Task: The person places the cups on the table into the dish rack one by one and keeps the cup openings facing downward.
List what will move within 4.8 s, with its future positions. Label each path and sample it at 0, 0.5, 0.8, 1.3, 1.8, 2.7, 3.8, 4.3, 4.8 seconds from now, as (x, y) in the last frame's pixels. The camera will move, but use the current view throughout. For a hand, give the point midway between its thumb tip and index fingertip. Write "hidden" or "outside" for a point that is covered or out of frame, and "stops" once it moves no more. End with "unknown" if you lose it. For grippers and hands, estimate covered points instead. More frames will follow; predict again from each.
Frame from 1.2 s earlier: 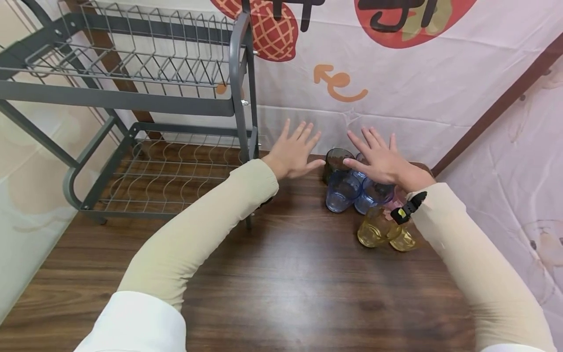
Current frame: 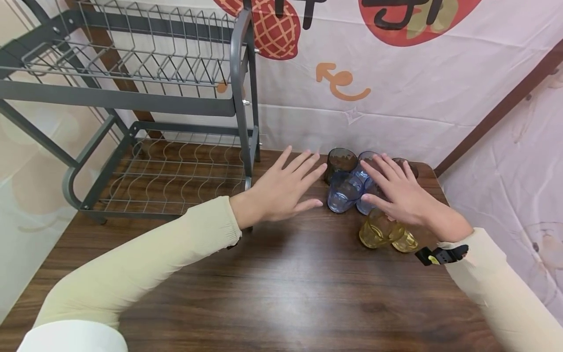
yellow translucent cup: (408, 238) (408, 238) (408, 238) (408, 238) (408, 238) (411, 232) (427, 225) (426, 215) (412, 197)
left hand: (312, 184) (318, 200) (326, 208) (338, 215) (343, 217) (349, 218) (349, 213) (356, 209) (362, 195)
right hand: (351, 180) (373, 188) (388, 196) (421, 211) (417, 221) (405, 228) (427, 217) (424, 204) (416, 188)

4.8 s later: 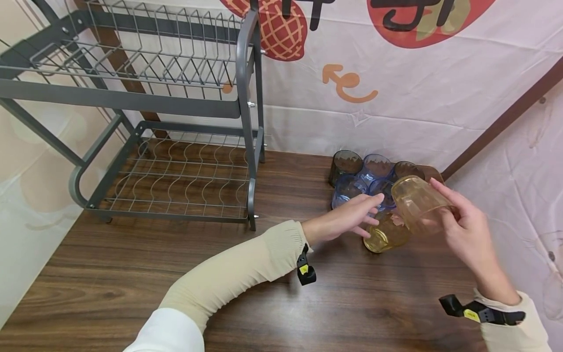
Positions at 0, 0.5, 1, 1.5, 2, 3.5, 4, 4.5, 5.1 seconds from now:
yellow translucent cup: (421, 204) (418, 199) (404, 207) (399, 205) (395, 205) (377, 201) (366, 205) (350, 203) (318, 199)
left hand: (368, 199) (375, 187) (387, 186) (392, 186) (393, 190) (376, 191) (366, 196) (350, 194) (318, 190)
right hand: (424, 193) (426, 193) (410, 200) (397, 212) (393, 219) (408, 204) (406, 206) (405, 207) (401, 211)

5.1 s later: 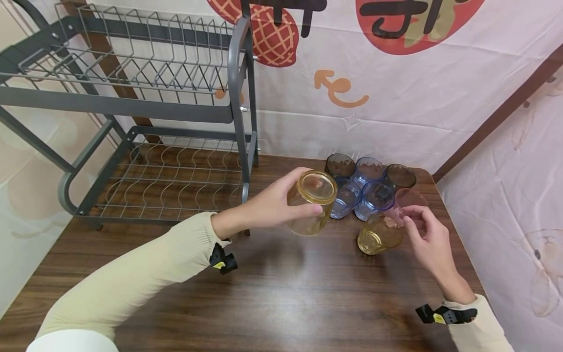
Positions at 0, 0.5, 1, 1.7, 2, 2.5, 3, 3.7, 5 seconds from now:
yellow translucent cup: (311, 201) (291, 202) (258, 201) (224, 190) (214, 183) (204, 171) (205, 161) (216, 151) (231, 139)
left hand: (311, 193) (290, 192) (256, 189) (218, 177) (207, 172) (196, 159) (198, 148) (209, 137) (226, 131)
right hand: (393, 213) (385, 218) (384, 220) (379, 222) (379, 223) stops

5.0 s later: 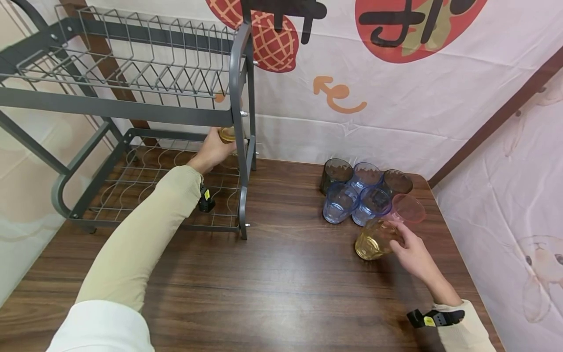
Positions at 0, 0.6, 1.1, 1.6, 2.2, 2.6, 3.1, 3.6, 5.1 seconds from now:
left hand: (225, 134) (225, 131) (226, 130) (229, 132) (228, 132) (221, 133) (215, 131) (208, 129) (206, 166)

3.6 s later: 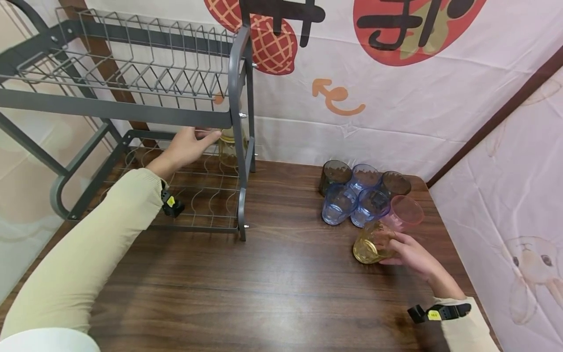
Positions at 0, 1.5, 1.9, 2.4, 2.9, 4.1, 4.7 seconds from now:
yellow translucent cup: (374, 243) (370, 246) (369, 245) (370, 244) (369, 241) (364, 233) (360, 228)
left hand: (207, 130) (204, 167) (212, 179) (220, 193) (239, 205) (282, 211) (292, 210)
right hand: (369, 238) (367, 236) (365, 236) (365, 235) (364, 231) (361, 217) (358, 211)

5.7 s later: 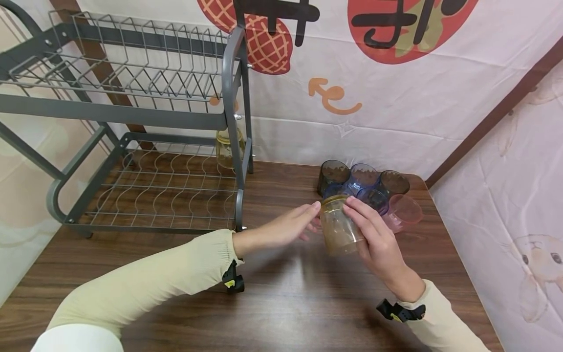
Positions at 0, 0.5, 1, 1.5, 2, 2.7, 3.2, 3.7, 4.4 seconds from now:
yellow translucent cup: (340, 225) (333, 225) (326, 225) (324, 224) (322, 224) (318, 223) (315, 223) (311, 222) (303, 223)
left hand: (310, 208) (314, 208) (310, 206) (310, 205) (310, 206) (309, 204) (308, 205) (304, 207) (295, 210)
right hand: (337, 215) (330, 219) (328, 225) (323, 231) (323, 235) (329, 225) (343, 215) (359, 206) (376, 192)

